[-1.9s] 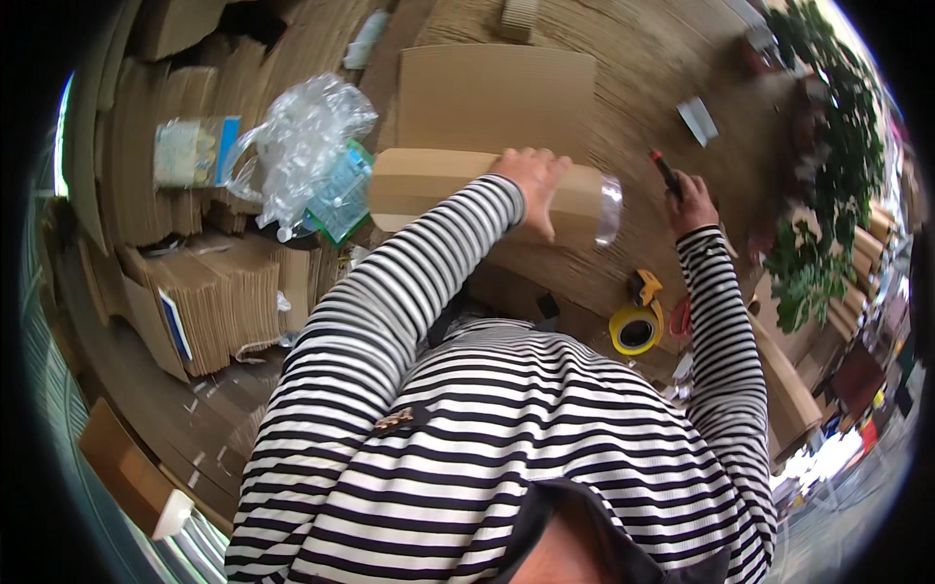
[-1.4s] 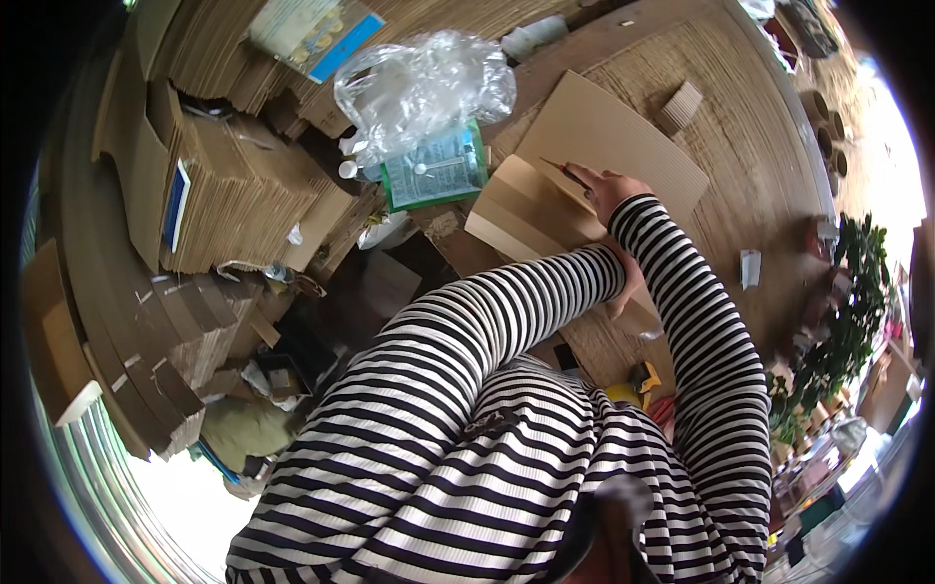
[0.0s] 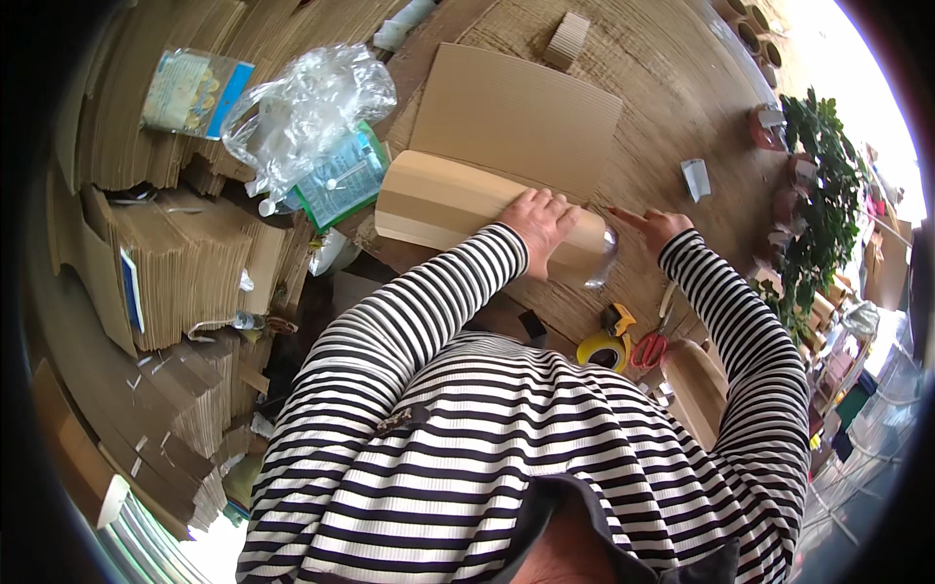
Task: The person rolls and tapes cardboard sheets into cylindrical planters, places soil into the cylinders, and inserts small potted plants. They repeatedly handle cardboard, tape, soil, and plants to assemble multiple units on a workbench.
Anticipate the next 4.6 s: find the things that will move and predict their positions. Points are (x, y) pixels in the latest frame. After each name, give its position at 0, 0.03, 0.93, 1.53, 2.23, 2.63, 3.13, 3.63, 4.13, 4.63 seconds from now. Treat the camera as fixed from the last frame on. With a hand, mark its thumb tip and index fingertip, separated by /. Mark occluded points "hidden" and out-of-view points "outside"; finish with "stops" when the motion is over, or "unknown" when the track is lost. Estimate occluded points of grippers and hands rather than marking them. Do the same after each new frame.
rolled cardboard tube with potted plant: (494, 218) (496, 219) (489, 216) (484, 217) (477, 249) (485, 262) (492, 279) (482, 283) (474, 279) (476, 275)
red and black utility knife: (631, 219) (638, 223) (656, 224) stops
flat rectangular cardboard sheet: (516, 120) (516, 120) (513, 103) (499, 43) stops
yellow tape dispenser with tape roll: (608, 342) (608, 342) (608, 342) (608, 342) (608, 342) (608, 342) (604, 339) (610, 344) (585, 308) (583, 308)
left hand: (545, 273)/(574, 210) (545, 272)/(573, 209) (542, 271)/(573, 210) (559, 264)/(567, 209) (568, 228)/(571, 229) (546, 267)/(569, 249) (530, 310)/(559, 272) (527, 316)/(561, 287) (534, 322)/(569, 296) (536, 326)/(569, 292)
right hand: (646, 235)/(612, 208) (654, 241)/(622, 213) (608, 133)/(614, 117) (560, 289)/(583, 210) (560, 299)/(571, 254) (550, 294)/(553, 273) (605, 345)/(640, 327) (615, 359)/(628, 333) (596, 319)/(623, 284) (585, 311)/(615, 281)

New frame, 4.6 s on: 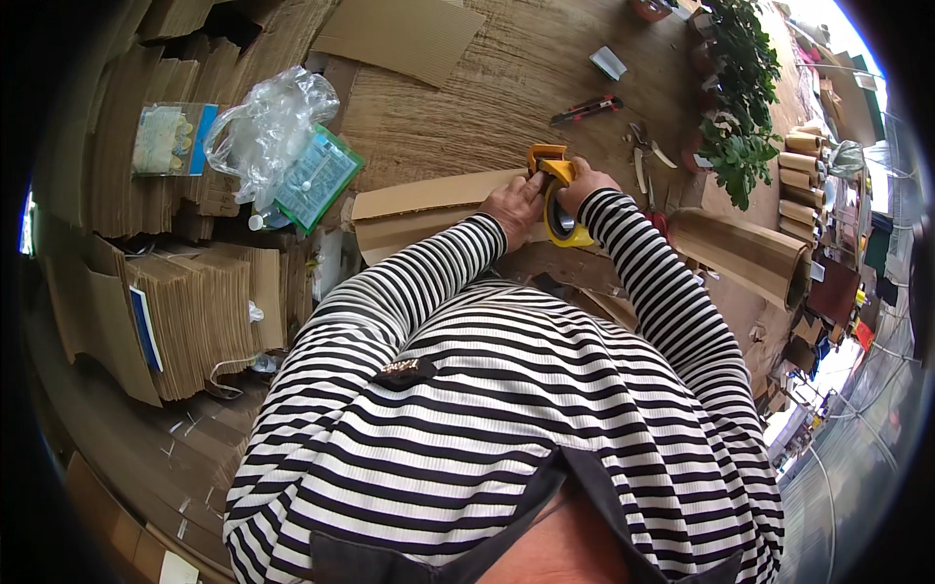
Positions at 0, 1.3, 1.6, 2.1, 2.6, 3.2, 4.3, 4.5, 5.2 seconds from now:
rolled cardboard tube with potted plant: (454, 212) (458, 210) (470, 215) (459, 182) (467, 156) (435, 81) (444, 192) (437, 168) (424, 136)
yellow tape dispenser with tape roll: (561, 197) (555, 240) (570, 318) (546, 225) (572, 232) (537, 98) (542, 223) (520, 162) (525, 166)
left hand: (529, 237)/(543, 191) (523, 236)/(535, 165) (516, 236)/(533, 169) (509, 164)/(511, 137) (506, 161)/(513, 94) (497, 101)/(504, 45) (488, 160)/(492, 134) (485, 160)/(477, 98) (460, 108)/(450, 64)
right hand: (561, 192)/(576, 163) (557, 273)/(574, 228) (569, 356)/(588, 309) (537, 262)/(557, 221) (563, 268)/(583, 222) (524, 139)/(543, 99) (544, 253)/(552, 213) (520, 205)/(533, 162) (531, 195)/(530, 162)

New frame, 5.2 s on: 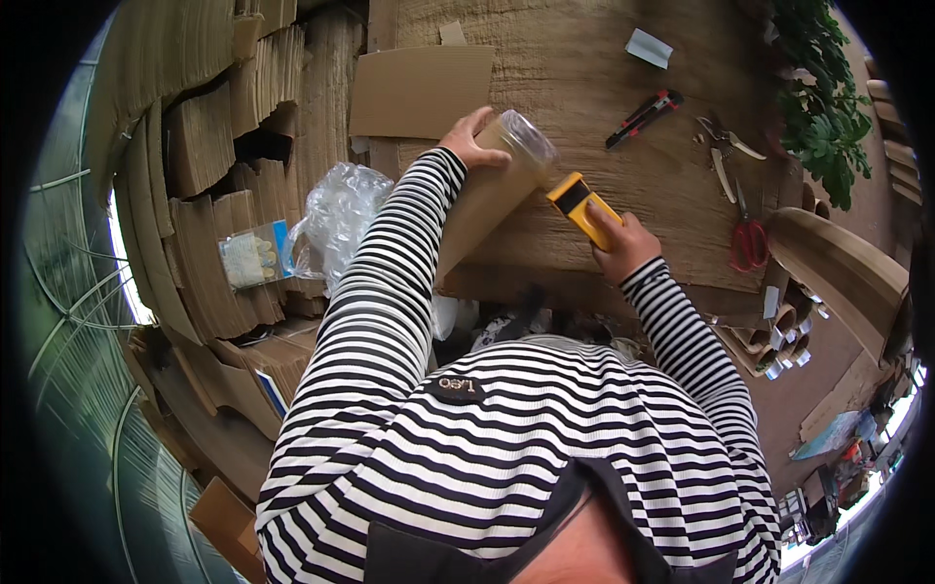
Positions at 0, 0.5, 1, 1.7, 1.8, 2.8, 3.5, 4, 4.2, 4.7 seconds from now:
rolled cardboard tube with potted plant: (482, 196) (428, 166) (434, 153) (506, 245) (497, 238) (436, 172) (439, 152) (512, 247) (470, 215) (480, 214)
yellow tape dispenser with tape roll: (586, 212) (534, 166) (533, 147) (590, 239) (582, 224) (520, 147) (528, 142) (608, 264) (558, 205) (578, 215)
left hand: (506, 160)/(486, 107) (500, 152)/(466, 85) (465, 123)/(452, 72) (556, 231)/(544, 159) (552, 226)/(532, 150) (505, 150)/(466, 94) (466, 123)/(454, 75) (540, 209)/(543, 163) (543, 204)/(510, 135) (538, 203)/(509, 129)
right hand: (600, 241)/(591, 206) (552, 206)/(542, 158) (549, 173)/(537, 142) (603, 283)/(606, 239) (589, 262)/(593, 216) (537, 188)/(527, 144) (546, 171)/(534, 138) (620, 304)/(616, 260) (575, 248)/(570, 201) (592, 244)/(584, 211)

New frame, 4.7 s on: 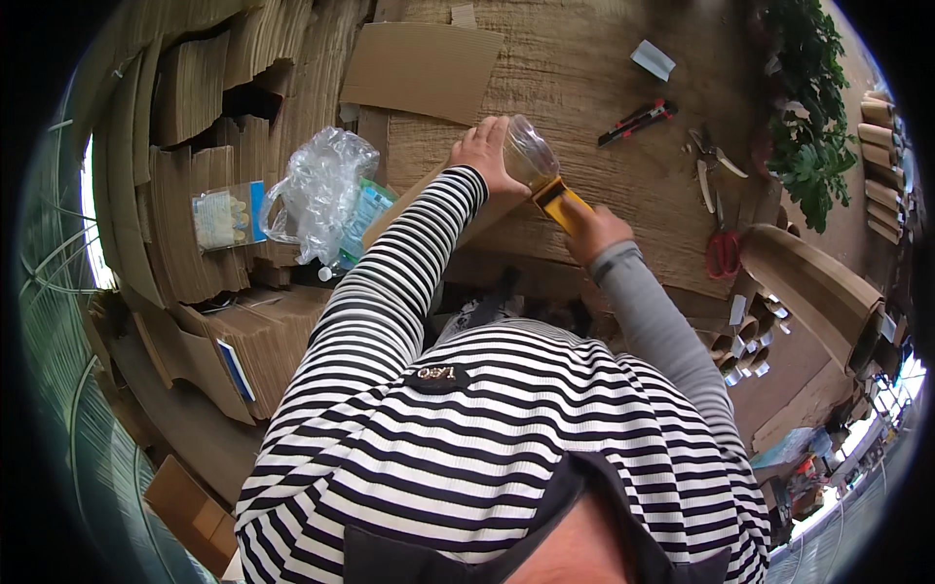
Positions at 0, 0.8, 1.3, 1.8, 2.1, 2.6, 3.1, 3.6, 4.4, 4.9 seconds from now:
rolled cardboard tube with potted plant: (465, 197) (485, 237) (480, 235) (482, 231) (482, 219) (496, 179) (487, 183) (492, 262) (495, 262) (512, 235)
yellow tape dispenser with tape roll: (562, 206) (653, 270) (591, 216) (627, 213) (630, 202) (600, 241) (544, 242) (633, 278) (648, 249) (613, 287)
left hand: (524, 192)/(502, 116) (539, 257)/(523, 182) (544, 259)/(510, 188) (542, 250)/(550, 195) (554, 243)/(549, 179) (552, 176)/(540, 116) (564, 189)/(553, 121) (546, 285)/(512, 223) (557, 288)/(547, 222) (572, 237)/(567, 173)
right hand: (574, 235)/(569, 203) (667, 286)/(669, 242) (617, 234)/(595, 193) (658, 226)/(629, 201) (648, 212)/(629, 183) (609, 245)/(607, 215) (546, 242)/(536, 217) (648, 289)/(636, 249) (661, 255)/(643, 221) (622, 291)/(623, 257)

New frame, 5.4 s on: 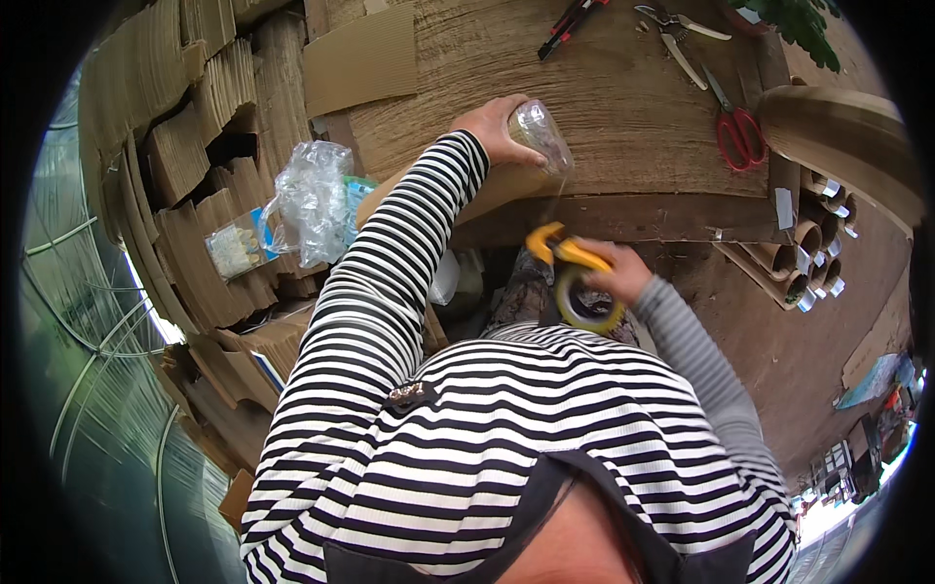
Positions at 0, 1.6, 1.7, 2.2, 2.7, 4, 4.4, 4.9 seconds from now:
rolled cardboard tube with potted plant: (470, 175) (538, 168) (528, 180) (530, 135) (546, 119) (533, 146) (536, 143) (531, 157)
yellow tape dispenser with tape roll: (579, 274) (684, 209) (678, 213) (665, 179) (672, 163) (675, 261) stops
left hand: (535, 161)/(523, 100) (540, 248)/(552, 241) (521, 234)/(522, 217) (469, 46)/(463, 23) (529, 44)/(515, 11) (426, 135)/(441, 110) (430, 141)/(443, 111) (443, 157)/(443, 126)
right hand: (585, 280)/(577, 243) (688, 222)/(704, 183) (683, 227)/(699, 187) (672, 189)/(690, 162) (680, 172)/(694, 150) (552, 174)/(483, 125) (526, 138)/(494, 103) (594, 131)/(577, 117)

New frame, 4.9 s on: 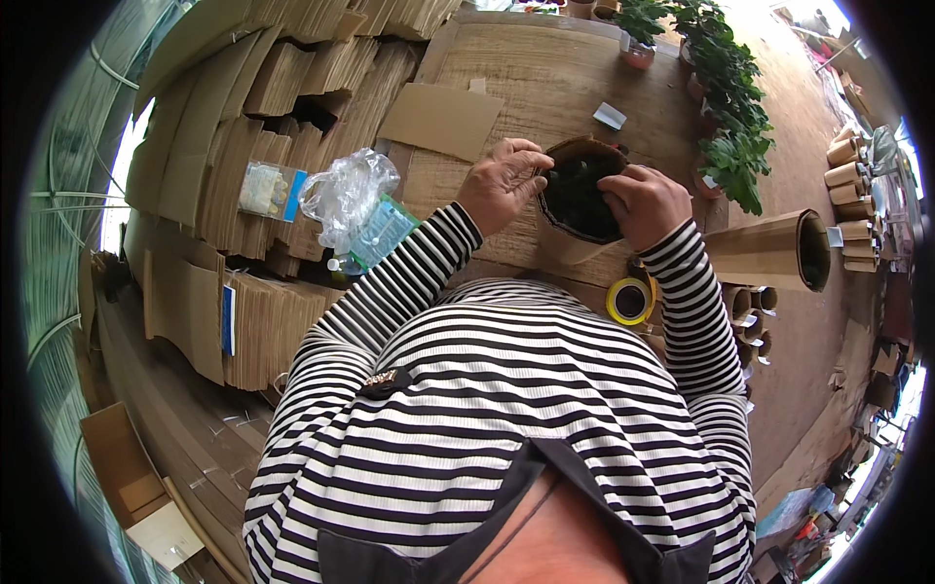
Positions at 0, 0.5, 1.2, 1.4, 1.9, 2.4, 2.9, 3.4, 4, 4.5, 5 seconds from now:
left hand: (542, 181)/(550, 167) (551, 174)/(558, 158) (572, 154)/(580, 131) (582, 160)/(589, 146) (579, 175)/(582, 153) (575, 181)/(578, 160) (572, 181)/(579, 158) (568, 181)/(583, 163) (562, 180)/(568, 158) (573, 181)/(569, 155) (554, 159)/(557, 144)
right hand: (615, 196)/(609, 188) (591, 181)/(584, 171) (629, 196)/(641, 174) (628, 198)/(639, 172) (616, 199)/(611, 171) (606, 191)/(602, 162) (603, 192)/(602, 156) (608, 192)/(603, 156) (595, 182)/(590, 160) (604, 176)/(600, 160) (636, 193)/(640, 170)

